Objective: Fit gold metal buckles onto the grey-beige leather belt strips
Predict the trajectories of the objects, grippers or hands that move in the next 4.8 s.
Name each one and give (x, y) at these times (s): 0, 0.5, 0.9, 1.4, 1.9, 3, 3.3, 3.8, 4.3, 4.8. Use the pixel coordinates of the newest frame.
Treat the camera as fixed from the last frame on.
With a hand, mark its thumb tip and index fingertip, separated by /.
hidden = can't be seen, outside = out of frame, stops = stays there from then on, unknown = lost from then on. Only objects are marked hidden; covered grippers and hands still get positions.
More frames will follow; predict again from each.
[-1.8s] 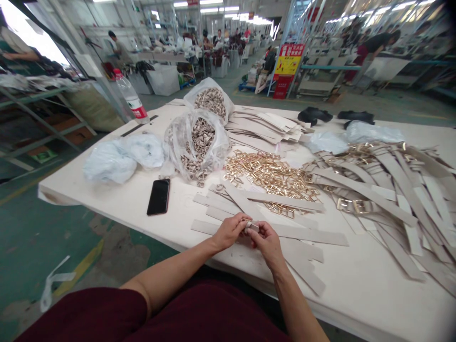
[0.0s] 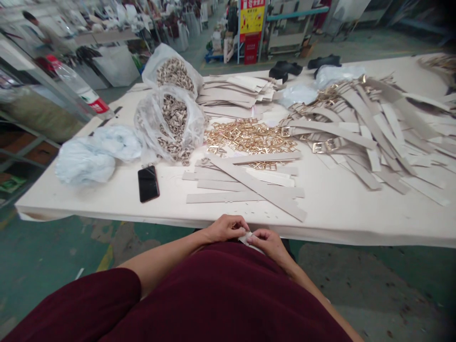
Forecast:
grey-beige leather belt strip: (254, 246) (263, 245) (264, 244) (267, 245) (289, 220) hidden hidden hidden hidden hidden
gold metal buckle: (246, 234) (251, 229) (249, 230) (249, 230) (260, 214) hidden hidden hidden hidden hidden
grey-beige leather belt strip: hidden hidden hidden hidden hidden (231, 176) (240, 203) (246, 185) (247, 200) (229, 191)
left hand: (245, 234)/(247, 233) (254, 232)/(255, 226) (252, 240)/(260, 228) (247, 242)/(255, 230) (249, 222)/(258, 198) (217, 184)/(215, 173) (221, 181)/(224, 182) (197, 161)/(199, 162) (229, 192)/(235, 183) (217, 179)/(220, 180)
right hand: (248, 240)/(252, 243) (255, 231)/(257, 236) (256, 229)/(260, 236) (256, 234)/(258, 239) (309, 222)/(313, 222) (240, 180)/(246, 182) (234, 199)/(234, 209) (261, 185)/(258, 192) (234, 193)/(236, 202) (222, 190)/(224, 189)

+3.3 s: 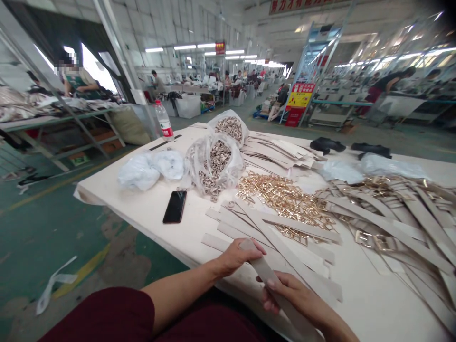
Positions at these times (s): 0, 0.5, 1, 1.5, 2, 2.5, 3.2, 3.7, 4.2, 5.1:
grey-beige leather belt strip: (278, 290) (283, 263) (284, 287) (262, 260) (270, 260) (278, 267) (282, 283) (285, 265) (293, 254) (295, 276)
small beige keeper loop: hidden hidden hidden hidden (215, 193) (255, 229) (271, 248) hidden hidden hidden
gold metal buckle: hidden hidden hidden hidden hidden hidden hidden hidden (254, 190) (255, 200)
left hand: (261, 250)/(262, 250) (238, 213)/(237, 212) (267, 268)/(272, 257) (253, 241)/(254, 241) (216, 195)/(216, 194) (257, 227)/(261, 227) (268, 240)/(272, 235) (281, 247)/(287, 243) (251, 188)/(253, 189) (249, 201)/(251, 201)
right hand: (272, 281)/(268, 291) (303, 275)/(296, 279) (270, 268)/(267, 278) (256, 256)/(255, 252) (265, 252)/(264, 252) (267, 247)/(262, 252) (268, 252)/(271, 241) (282, 240)/(279, 232) (289, 233)/(283, 237) (291, 240)/(283, 244)

